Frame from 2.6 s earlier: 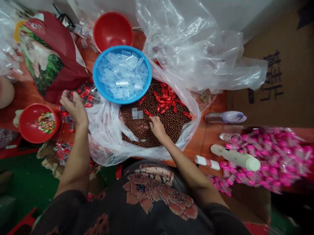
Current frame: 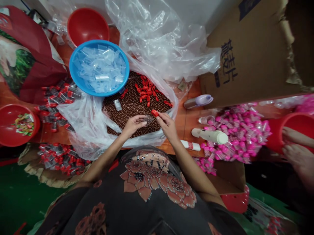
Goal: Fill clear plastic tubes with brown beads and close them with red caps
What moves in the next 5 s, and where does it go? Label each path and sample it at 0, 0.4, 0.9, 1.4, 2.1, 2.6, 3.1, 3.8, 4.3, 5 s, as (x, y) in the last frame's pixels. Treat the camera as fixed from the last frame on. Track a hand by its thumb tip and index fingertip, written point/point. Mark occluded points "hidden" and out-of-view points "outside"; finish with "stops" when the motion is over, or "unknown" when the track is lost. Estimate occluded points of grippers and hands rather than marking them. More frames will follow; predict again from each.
clear plastic tube: (148, 119) (147, 121) (147, 123) (144, 131) (145, 131) (105, 118) (94, 104) hidden hidden hidden
red cap: (155, 113) (150, 117) (150, 118) (146, 124) (146, 126) (105, 113) hidden hidden hidden hidden
clear plastic tube: (118, 105) (118, 105) (118, 105) (118, 105) (118, 105) (118, 105) (118, 105) (124, 111) (136, 118) (151, 115)
red cap: hidden hidden hidden hidden hidden hidden hidden hidden (148, 104) (161, 127)
left hand: (147, 123)/(147, 117) (147, 123)/(147, 118) (149, 125)/(146, 122) (145, 119)/(149, 120) (145, 120)/(149, 116) (102, 110)/(108, 113) (98, 100)/(95, 99) (126, 112)/(126, 109) (136, 119)/(138, 116) (153, 116)/(154, 114)
right hand: (157, 118)/(154, 112) (158, 122)/(152, 117) (147, 127)/(149, 115) (149, 130)/(152, 118) (141, 136)/(145, 121) (132, 133)/(132, 118) (136, 102)/(135, 97) (126, 107)/(128, 107) (147, 104)/(146, 98) (166, 125)/(167, 124)

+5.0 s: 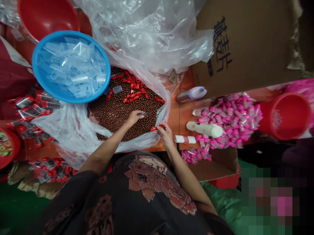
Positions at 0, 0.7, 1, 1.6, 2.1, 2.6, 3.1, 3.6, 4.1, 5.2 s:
clear plastic tube: (142, 115) (137, 127) (137, 129) (139, 132) (138, 130) (135, 132) (138, 135) (132, 140) (132, 141) hidden
red cap: (154, 129) (145, 120) (146, 119) (140, 124) (140, 125) (141, 127) (137, 128) (134, 134) (132, 134) hidden
left hand: (144, 116)/(145, 113) (136, 131)/(136, 122) (136, 132)/(137, 124) (136, 134)/(140, 127) (137, 135)/(137, 126) (133, 136)/(134, 127) (134, 137)/(134, 128) (129, 130)/(135, 123) (129, 128)/(137, 133) unknown
right hand: (158, 127)/(160, 124) (146, 123)/(144, 115) (146, 123)/(144, 114) (143, 127)/(140, 121) (144, 128)/(139, 120) (144, 130)/(139, 123) (135, 141)/(136, 124) (137, 140)/(136, 127) (130, 148)/(130, 129) (114, 119)/(112, 114)

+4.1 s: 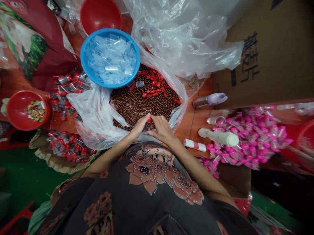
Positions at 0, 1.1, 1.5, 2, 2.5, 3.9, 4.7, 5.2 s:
clear plastic tube: (140, 84) (140, 84) (140, 84) (137, 92) (142, 108) (157, 117) (159, 118) (162, 117)
red cap: hidden hidden (147, 93) (162, 108) (163, 116) (167, 116) (163, 114) (166, 113)
right hand: (145, 132)/(148, 116) (133, 107)/(131, 103) (145, 101)/(144, 96) (157, 111)/(156, 111) (160, 116)/(164, 109) (168, 115)/(170, 115) (167, 114)/(168, 113) (170, 113)/(169, 111)

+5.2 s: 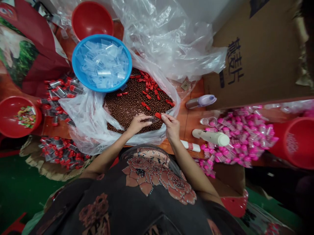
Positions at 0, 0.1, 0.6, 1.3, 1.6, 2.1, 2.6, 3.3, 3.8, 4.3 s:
clear plastic tube: (154, 119) (153, 119) (154, 119) (153, 120) (152, 126) (149, 124) (142, 124) (142, 115) (146, 115) (147, 120)
red cap: (158, 116) (156, 115) (157, 116) (155, 114) (152, 120) (150, 118) (143, 119) (151, 108) (151, 106) (153, 113)
left hand: (152, 123)/(153, 117) (152, 123)/(153, 117) (153, 122)/(154, 116) (153, 116)/(156, 117) (150, 113)/(156, 114) (146, 111)/(154, 114) (142, 116)/(146, 120) (139, 104)/(150, 101) (148, 103)/(158, 104) (150, 108)/(153, 118)
right hand: (162, 116)/(161, 114) (160, 117)/(160, 114) (162, 119)/(160, 117) (150, 128)/(154, 112) (149, 131)/(151, 116) (147, 129)/(149, 116) (141, 128)/(140, 115) (152, 110)/(150, 108) (154, 108)/(153, 105) (151, 117)/(149, 115)

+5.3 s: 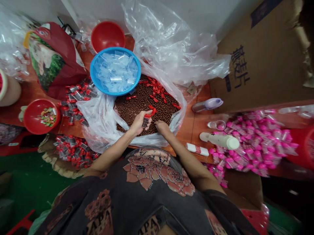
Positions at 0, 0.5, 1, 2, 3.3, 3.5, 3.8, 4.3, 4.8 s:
clear plastic tube: (146, 122) (149, 125) (144, 120) (150, 123) (145, 122) (146, 123) (151, 122) (154, 124) (157, 122)
red cap: (148, 116) (150, 119) (145, 115) (152, 118) (147, 117) (148, 118) (153, 116) (155, 119) (160, 117)
left hand: (147, 111)/(154, 110) (148, 114)/(156, 113) (144, 110)/(152, 111) (151, 110)/(158, 117) (148, 115)/(152, 114) (151, 113)/(155, 113) (155, 113)/(161, 112) (156, 113)/(159, 121) (156, 106)/(166, 122)
right hand: (156, 125)/(154, 124) (160, 117)/(157, 115) (151, 129)/(149, 127) (160, 116)/(156, 113) unknown

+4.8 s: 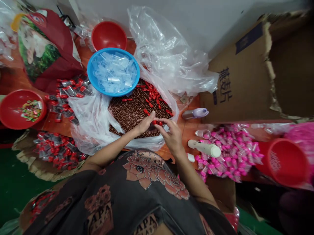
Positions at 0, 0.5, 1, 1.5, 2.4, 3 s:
red cap: (156, 122) (157, 124) (157, 126) (157, 127) (160, 126) (156, 122)
left hand: (153, 111)/(160, 127) (155, 111)/(166, 120) (153, 109)/(166, 116) (155, 114)/(168, 109) (154, 113)/(168, 114) (151, 110)/(161, 114)
right hand: (158, 125)/(156, 119) (155, 127)/(152, 122) (156, 129)/(153, 124) (160, 134)/(155, 130) (158, 130)/(158, 120) (150, 131)/(155, 115)

